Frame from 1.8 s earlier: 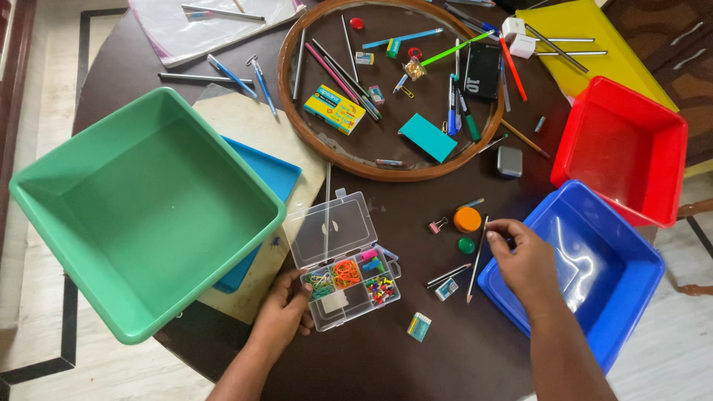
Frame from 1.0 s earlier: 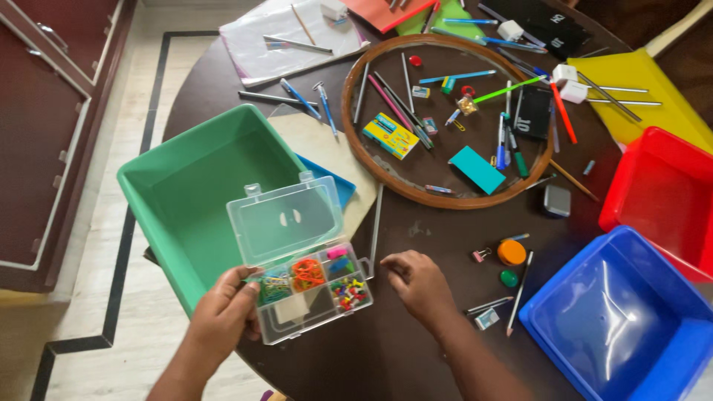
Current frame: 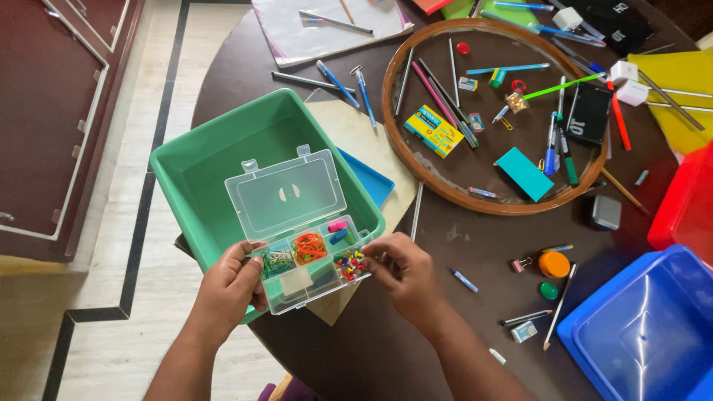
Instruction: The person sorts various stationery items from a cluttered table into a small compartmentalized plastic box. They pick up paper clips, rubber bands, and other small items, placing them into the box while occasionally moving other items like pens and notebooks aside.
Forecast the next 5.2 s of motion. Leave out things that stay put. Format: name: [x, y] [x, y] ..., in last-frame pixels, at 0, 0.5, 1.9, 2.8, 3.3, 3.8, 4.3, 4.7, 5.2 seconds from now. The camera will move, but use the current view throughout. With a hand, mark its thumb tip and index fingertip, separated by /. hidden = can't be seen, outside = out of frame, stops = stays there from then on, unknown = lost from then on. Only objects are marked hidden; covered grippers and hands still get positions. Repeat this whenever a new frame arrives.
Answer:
clear plastic compartment box: [304, 242] [291, 247] [127, 102] outside outside outside outside outside outside
left hand: [258, 257]/[268, 248] [241, 269]/[252, 256] [62, 77]/[111, 100] outside outside outside outside outside outside
right hand: [368, 260]/[369, 252] [360, 261]/[363, 243] [180, 126]/[189, 124] [233, 82]/[251, 86] [294, 25]/[306, 20] [305, 39]/[315, 35] [328, 55]/[338, 56] [354, 23]/[370, 26] [339, 29]/[357, 26]

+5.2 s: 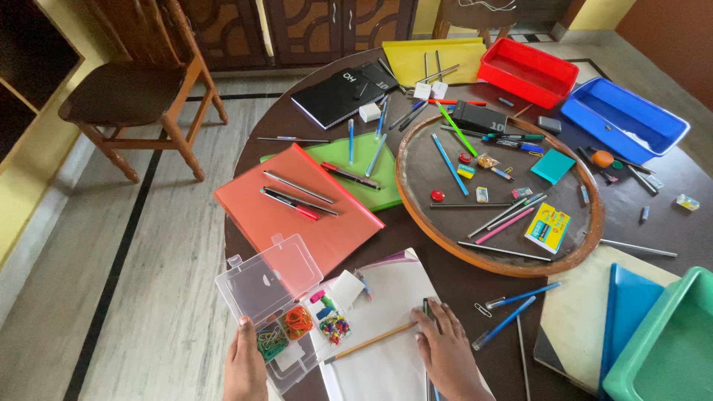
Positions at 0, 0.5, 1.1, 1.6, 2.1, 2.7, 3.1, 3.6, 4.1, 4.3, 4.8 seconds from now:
clear plastic compartment box: [289, 316] [337, 332] [407, 340] [420, 340] [434, 344] [423, 345] [396, 350] [365, 365] [363, 378] [374, 381] [382, 394]
green plastic tray: [674, 345] [674, 345] outside outside outside outside outside outside stops
blue plastic folder: [627, 312] [627, 312] [627, 312] [627, 312] [637, 359] [648, 335] [626, 338] stops
white paper clip: [482, 310] [482, 310] [482, 310] [482, 310] [482, 310] [482, 310] [482, 310] [479, 312] [475, 314] [473, 314] outside
left hand: [241, 319]/[257, 312] [285, 335]/[310, 328] [359, 337]/[381, 335] [375, 337]/[392, 334] [390, 340]/[408, 338] [378, 343]/[399, 342] [348, 357]/[371, 350] [316, 379]/[338, 365] [312, 392]/[341, 379] [321, 394]/[351, 380] [345, 388]/[373, 383]
right hand: [418, 336]/[415, 310] [560, 339]/[583, 299] outside outside outside outside outside/[636, 393] [484, 316]/[478, 305] [479, 316]/[471, 310] [476, 319]/[471, 306] outside

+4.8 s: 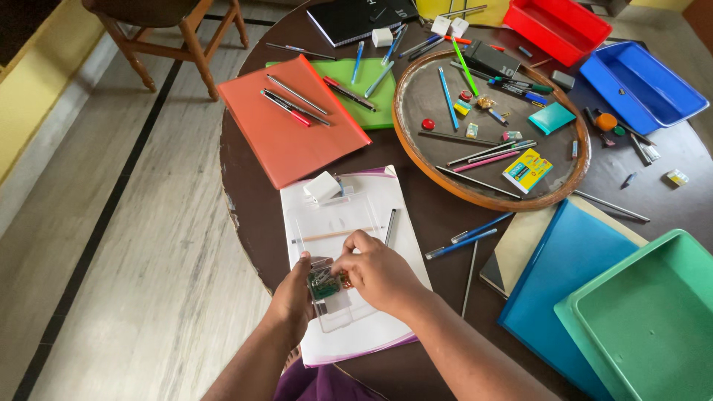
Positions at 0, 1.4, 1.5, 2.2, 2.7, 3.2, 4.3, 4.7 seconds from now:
clear plastic compartment box: [336, 271] [329, 200] [336, 201] [476, 261] [601, 296] [643, 254] [697, 227] [661, 192]
left hand: [304, 256]/[331, 263] [292, 191]/[316, 200] [298, 192]/[321, 202] [427, 227]/[431, 232] [536, 268]/[539, 272] [588, 241]/[585, 236] [690, 248]/[659, 239] [625, 214]/[614, 203]
right hand: [349, 270]/[336, 273] [383, 219]/[379, 211] [391, 229]/[389, 218] [537, 258]/[514, 251] [671, 307]/[637, 295] outside/[684, 249] outside/[699, 195] outside/[685, 155]

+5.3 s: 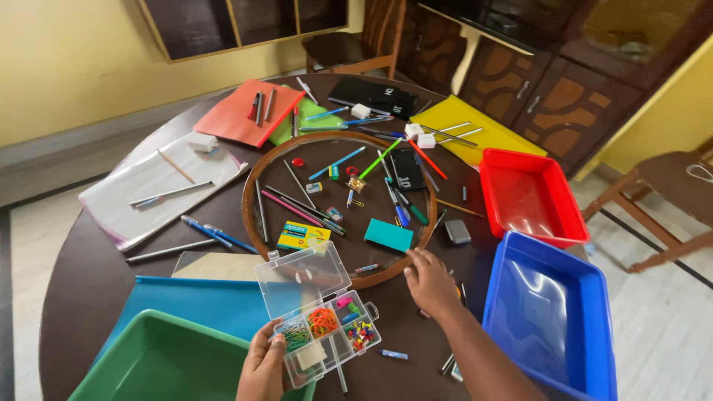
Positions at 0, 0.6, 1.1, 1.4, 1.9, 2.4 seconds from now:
clear plastic compartment box: [319, 315] [304, 300] [306, 279] [303, 278] [303, 277] [295, 275]
yellow paper clip: hidden hidden hidden [394, 222] [301, 251] hidden
left hand: [278, 333]/[283, 320] [266, 326]/[270, 313] [271, 301]/[275, 289] [268, 301]/[274, 288] [270, 299]/[274, 287] [259, 297]/[260, 291]
right hand: [408, 270]/[410, 251] [401, 225]/[397, 219] [398, 228]/[397, 222] [399, 225]/[397, 220] [312, 257]/[306, 251] [363, 212]/[367, 210]

